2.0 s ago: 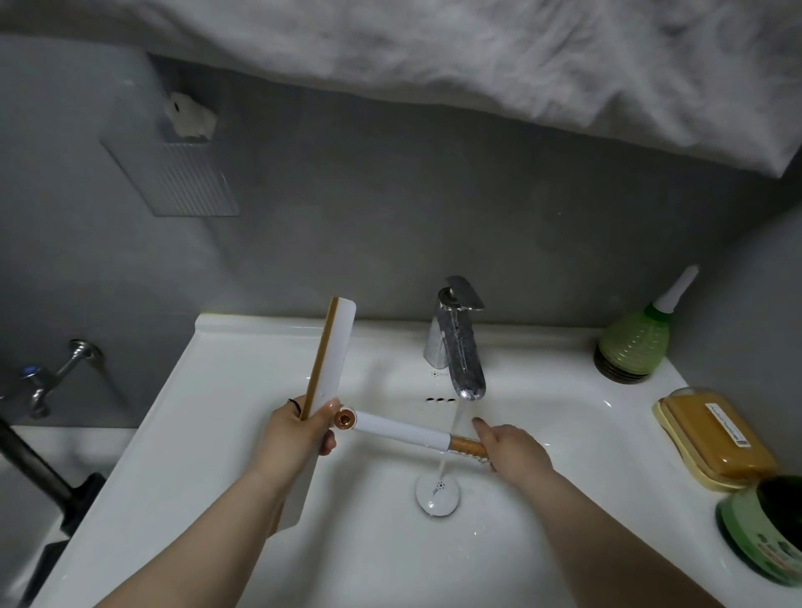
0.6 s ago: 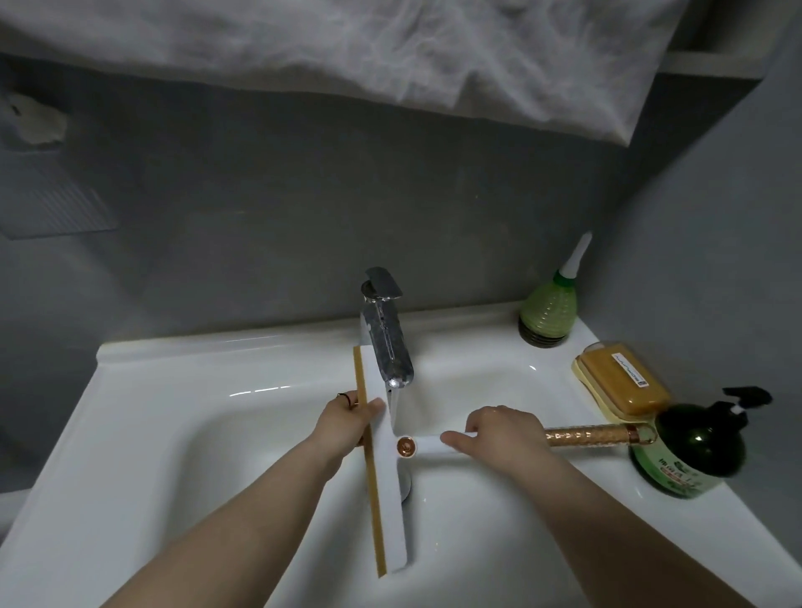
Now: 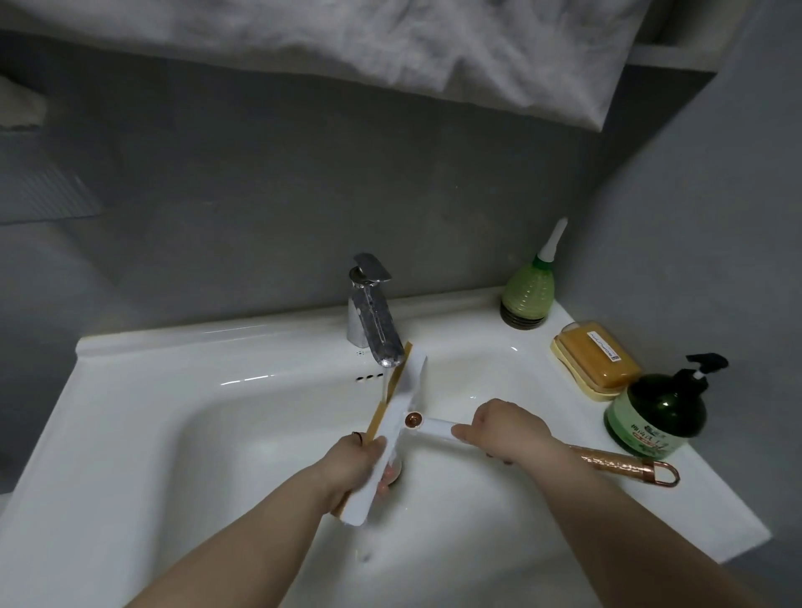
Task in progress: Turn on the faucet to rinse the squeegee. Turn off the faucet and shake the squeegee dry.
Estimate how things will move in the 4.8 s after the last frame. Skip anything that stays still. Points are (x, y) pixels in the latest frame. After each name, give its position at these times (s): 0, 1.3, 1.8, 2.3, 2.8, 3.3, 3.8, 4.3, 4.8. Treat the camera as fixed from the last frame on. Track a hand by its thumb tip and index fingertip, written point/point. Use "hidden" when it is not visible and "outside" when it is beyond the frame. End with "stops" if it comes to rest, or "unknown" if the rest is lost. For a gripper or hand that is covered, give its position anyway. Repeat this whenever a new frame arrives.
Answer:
white and copper folding squeegee: (415, 421) (405, 430) (398, 453) (329, 452) (270, 414) (241, 403) (264, 413) (289, 413) (272, 410)
left hand: (383, 443)/(386, 462) (358, 460)/(376, 450) (363, 439)/(367, 431) (305, 423)/(311, 430) (230, 373)/(249, 384) (205, 356)/(219, 376) (235, 366)/(244, 389) (276, 374)/(281, 391) (254, 368)/(261, 387)
right hand: (453, 423)/(481, 437) (447, 441)/(460, 439) (443, 460)/(448, 452) (390, 451)/(385, 442) (405, 402)/(399, 378) (368, 371)/(373, 377) (396, 390)/(396, 387) (364, 285)/(359, 266) (365, 285)/(358, 280)

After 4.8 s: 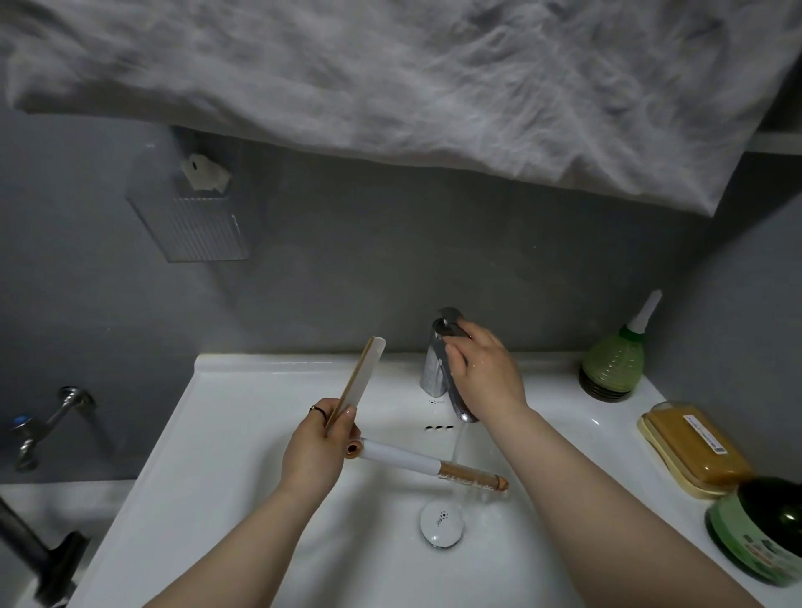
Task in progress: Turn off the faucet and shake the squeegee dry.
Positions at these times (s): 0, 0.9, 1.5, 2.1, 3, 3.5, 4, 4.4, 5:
white and copper folding squeegee: (357, 448) (359, 463) (344, 405) (334, 411) (388, 462) (393, 473) (403, 504) (396, 492) (374, 491)
left hand: (345, 404)/(351, 424) (340, 394)/(360, 431) (287, 368)/(319, 375) (279, 394)/(308, 390) (393, 538)/(398, 447) (397, 465)/(392, 482) (410, 468)/(414, 463) (374, 446)/(378, 441) (356, 443)/(354, 445)
right hand: (452, 339)/(444, 333) (407, 484)/(432, 498) (387, 440)/(375, 450) (375, 471)/(381, 452) (455, 473)/(466, 473) (538, 322)/(542, 292) (413, 414)/(418, 422) (384, 408)/(395, 412) (362, 399)/(375, 398)

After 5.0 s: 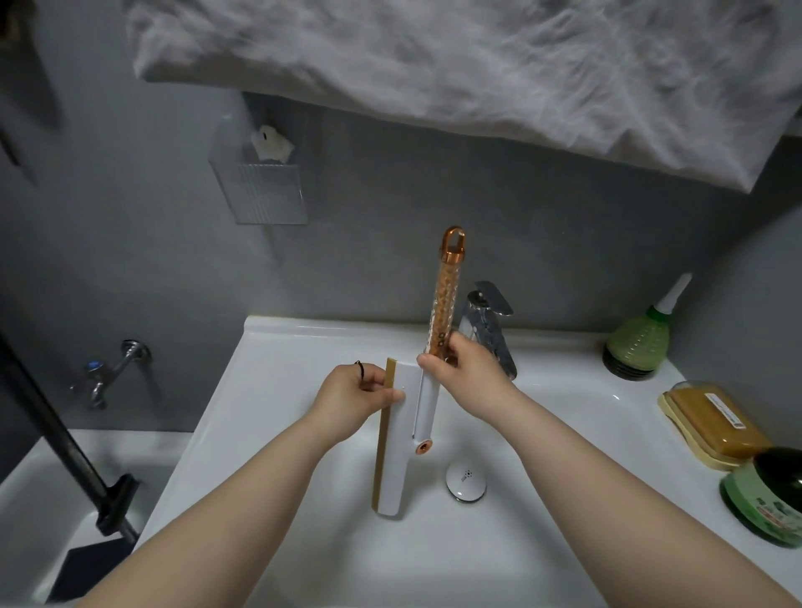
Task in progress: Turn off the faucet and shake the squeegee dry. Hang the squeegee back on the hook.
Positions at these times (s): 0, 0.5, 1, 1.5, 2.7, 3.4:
white and copper folding squeegee: (420, 429) (392, 419) (361, 393) (138, 228) outside outside
left hand: (403, 389)/(404, 388) (376, 380)/(368, 357) (324, 350)/(312, 326) (119, 176)/(86, 132) outside outside
right hand: (412, 349)/(422, 350) (364, 347)/(379, 345) (316, 308)/(331, 307) (20, 50)/(54, 64) outside outside

